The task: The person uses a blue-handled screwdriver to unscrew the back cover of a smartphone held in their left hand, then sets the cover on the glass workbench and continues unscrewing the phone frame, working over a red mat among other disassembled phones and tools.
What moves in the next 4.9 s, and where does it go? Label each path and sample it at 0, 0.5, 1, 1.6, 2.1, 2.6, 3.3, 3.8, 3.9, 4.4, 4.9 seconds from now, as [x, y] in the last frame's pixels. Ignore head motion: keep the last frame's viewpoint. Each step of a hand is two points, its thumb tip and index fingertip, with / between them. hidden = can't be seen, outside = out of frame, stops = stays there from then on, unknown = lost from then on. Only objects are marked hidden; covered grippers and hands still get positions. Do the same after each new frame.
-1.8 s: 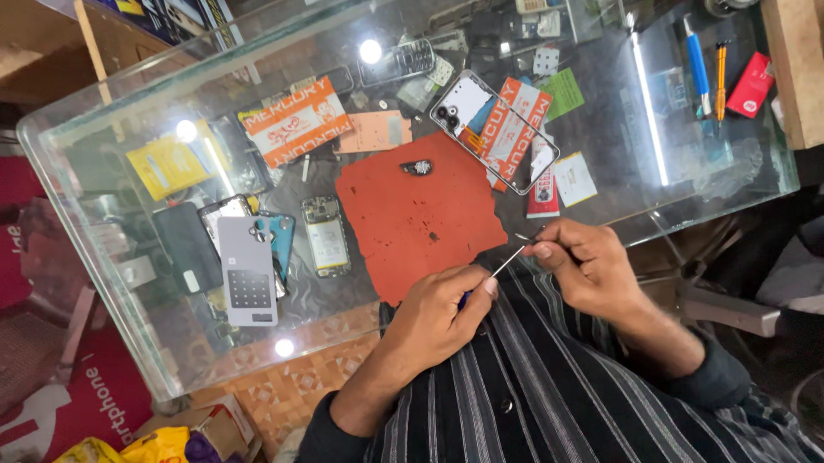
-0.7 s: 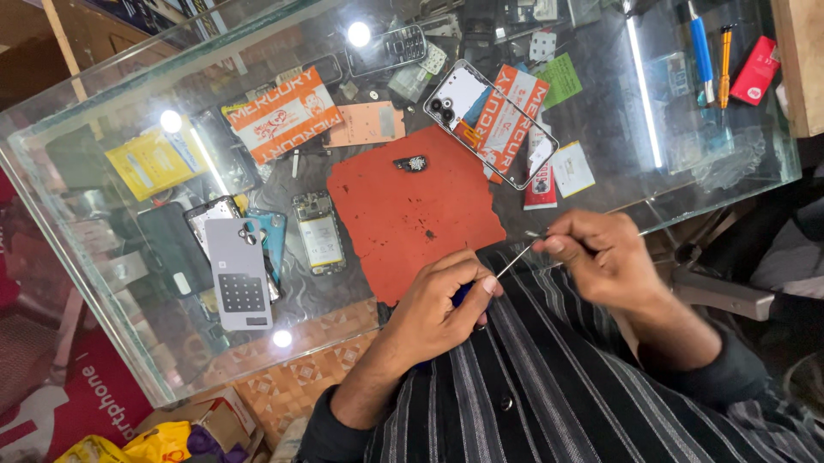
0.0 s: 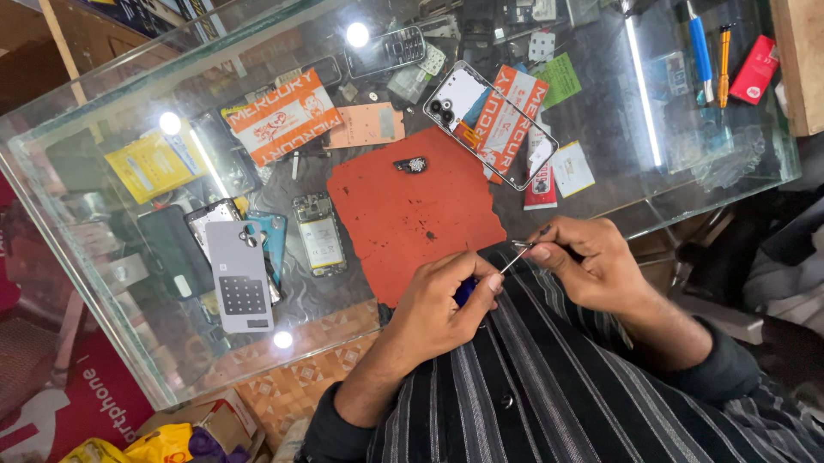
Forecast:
blue-handled screwdriver: [466, 291] [464, 294] [467, 294] [468, 292] [475, 297] [480, 297] [474, 301] [451, 306] [437, 289] [435, 263] [436, 262]
dark metal tweezers: [532, 243] [539, 237] [534, 245] [554, 231] hidden hidden hidden [662, 185] [702, 166] hidden hidden
left hand: [498, 280]/[489, 284] [493, 282]/[491, 286] [498, 283]/[486, 287] [498, 283]/[496, 289] [495, 249]/[502, 266] [502, 248]/[509, 265] [498, 253]/[501, 274] [472, 256]/[479, 275] [452, 240]/[461, 255] [442, 209]/[451, 223] [446, 208]/[455, 224]
right hand: [533, 247]/[534, 252] [542, 245]/[536, 248] [538, 254]/[538, 260] [564, 236]/[559, 244] [554, 230]/[540, 197] [547, 217]/[537, 210] [548, 212]/[541, 215] [647, 171]/[629, 194] [691, 132]/[658, 173] [668, 101]/[668, 102] [704, 66]/[699, 82]

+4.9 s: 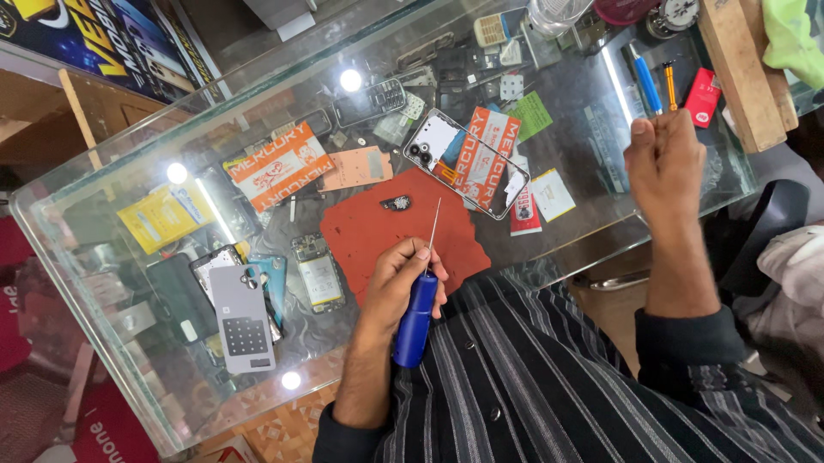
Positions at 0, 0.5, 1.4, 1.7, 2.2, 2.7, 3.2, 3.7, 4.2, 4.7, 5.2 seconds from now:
blue-handled screwdriver: [421, 295] [423, 296] [429, 259] [508, 212] [509, 182] [508, 184] [505, 194] [501, 202] [503, 199] [503, 206] [496, 213]
open phone frame with white inserts: [465, 163] [465, 163] [465, 163] [465, 163] [465, 163] [453, 163] [452, 176] [447, 189] [449, 185] [451, 192] [445, 197]
lavender phone back cover: [242, 319] [242, 319] [242, 319] [242, 319] [242, 319] [229, 316] [225, 338] [261, 363] [376, 419] [314, 350] [300, 319]
small black camera cover piece: [395, 203] [395, 203] [395, 203] [395, 203] [379, 209] [232, 307] [235, 316] [272, 330] [389, 392] hidden hidden
left hand: [426, 244]/[437, 258] [429, 245]/[439, 258] [420, 211]/[431, 209] [422, 210]/[421, 185] [385, 205]/[367, 200] [236, 306]/[205, 310] [253, 321]/[211, 325] [295, 353]/[253, 355] [400, 412]/[372, 405] [354, 308]/[316, 293] [305, 272]/[288, 243]
right hand: [639, 107]/[638, 119] [639, 106]/[606, 119] [525, 173]/[540, 127] [491, 234]/[495, 201] [488, 216]/[517, 151] [483, 216]/[510, 159] [479, 223]/[510, 171] [474, 228]/[503, 178] [482, 227]/[505, 176] [483, 234]/[509, 185] [471, 238]/[501, 189]

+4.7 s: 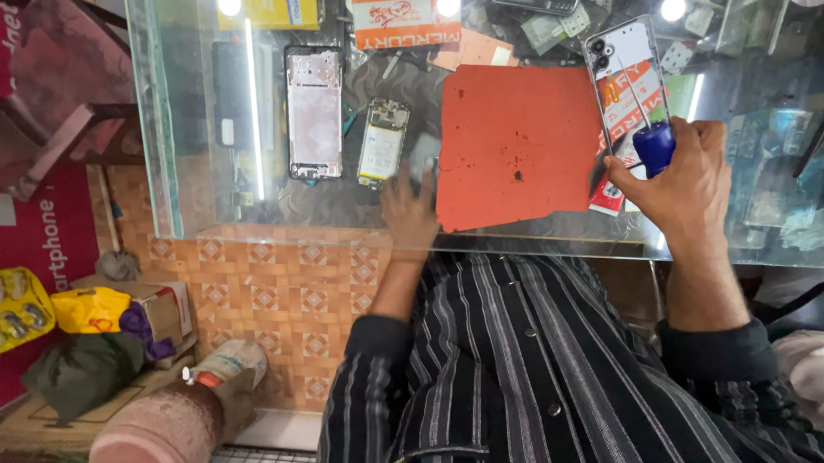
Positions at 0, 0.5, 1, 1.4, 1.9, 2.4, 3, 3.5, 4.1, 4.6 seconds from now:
blue-handled screwdriver: [653, 144] [650, 144] [652, 144] [657, 144] [683, 165] [655, 178] [672, 167] [668, 163] [677, 154] [685, 156]
open phone frame with white inserts: [630, 93] [635, 88] [645, 88] [649, 80] [701, 62] [624, 101] [596, 126] [586, 127] [586, 137] [590, 138]
lavender phone back cover: [418, 174] [436, 124] [450, 120] [450, 120] hidden hidden hidden hidden hidden hidden
left hand: [459, 164]/[438, 122] [437, 95]/[444, 48] [405, 86]/[385, 52] [477, 142]/[463, 88] [492, 207]/[498, 164] [594, 53]/[608, 14] [595, 85]/[615, 63] [594, 88]/[609, 66] [598, 106]/[615, 89] [602, 108]/[617, 88]
right hand: [610, 165]/[673, 125] [603, 159]/[672, 121] [606, 160]/[678, 119] [614, 162]/[679, 117] [625, 185]/[702, 114] [626, 189]/[658, 143] [673, 180]/[668, 134] [656, 190]/[684, 124] [671, 181]/[706, 105] [675, 187]/[710, 107]

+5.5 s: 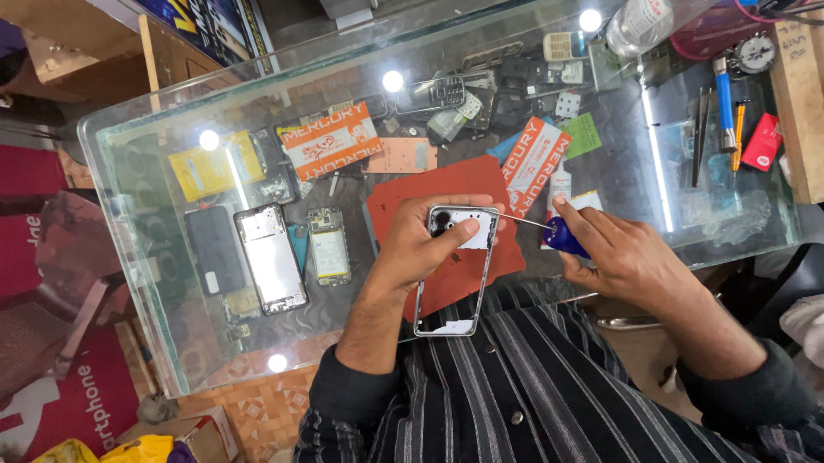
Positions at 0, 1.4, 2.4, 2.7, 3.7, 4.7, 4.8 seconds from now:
blue-handled screwdriver: [560, 235] [541, 241] [536, 238] [536, 236] [547, 234] [537, 273] [535, 276]
open phone frame with white inserts: [456, 271] [460, 277] [458, 278] [457, 278] [460, 285] [375, 195] [377, 197]
left hand: [476, 224]/[488, 200] [488, 233]/[501, 211] [489, 234]/[502, 214] [487, 236]/[500, 215] [440, 179]/[513, 194] [425, 212]/[427, 180] [429, 215]/[431, 185]
right hand: [564, 256]/[560, 195] [544, 261]/[537, 201] [541, 259]/[533, 200] [543, 255]/[535, 196] [522, 257]/[525, 216] [535, 292]/[542, 235] [533, 296]/[540, 236]

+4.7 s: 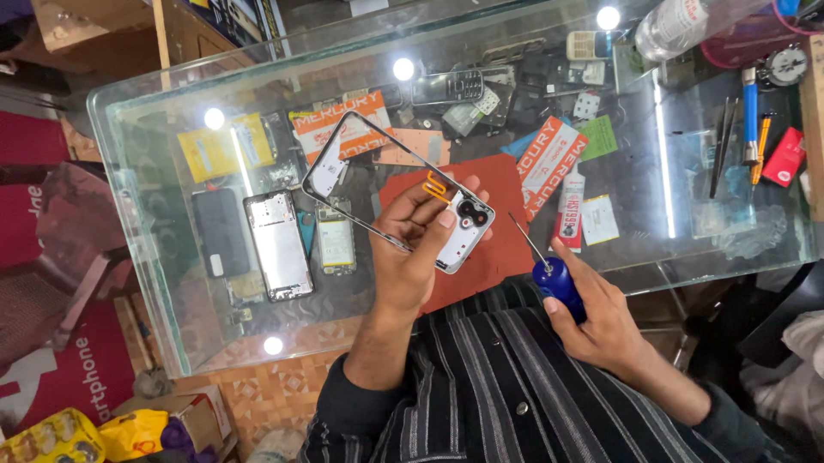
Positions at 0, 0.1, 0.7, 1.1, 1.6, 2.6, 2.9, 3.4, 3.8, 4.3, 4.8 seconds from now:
blue-handled screwdriver: [552, 278] [549, 281] [550, 278] [541, 275] [540, 278] [575, 279] [577, 278] [581, 263] [577, 257] [577, 258] [578, 247]
open phone frame with white inserts: [398, 192] [400, 194] [420, 201] [434, 205] [438, 211] [446, 216] [456, 217] [464, 214] [470, 241] [470, 253] [471, 261]
left hand: [448, 212]/[451, 180] [451, 215]/[455, 185] [465, 230]/[462, 181] [478, 234]/[486, 197] [482, 239]/[490, 202] [478, 235]/[488, 218] [472, 242]/[489, 214] [444, 221]/[470, 168] [477, 248]/[500, 187] [473, 283]/[505, 192] [469, 301]/[499, 188]
right hand: [548, 297]/[560, 241] [546, 300]/[557, 242] [545, 297]/[556, 241] [538, 294]/[551, 239] [535, 297]/[548, 242] [578, 300]/[581, 244] [582, 297]/[582, 241] [578, 283]/[587, 229] [581, 276]/[584, 224] [580, 280]/[580, 228] [579, 268]/[584, 218]

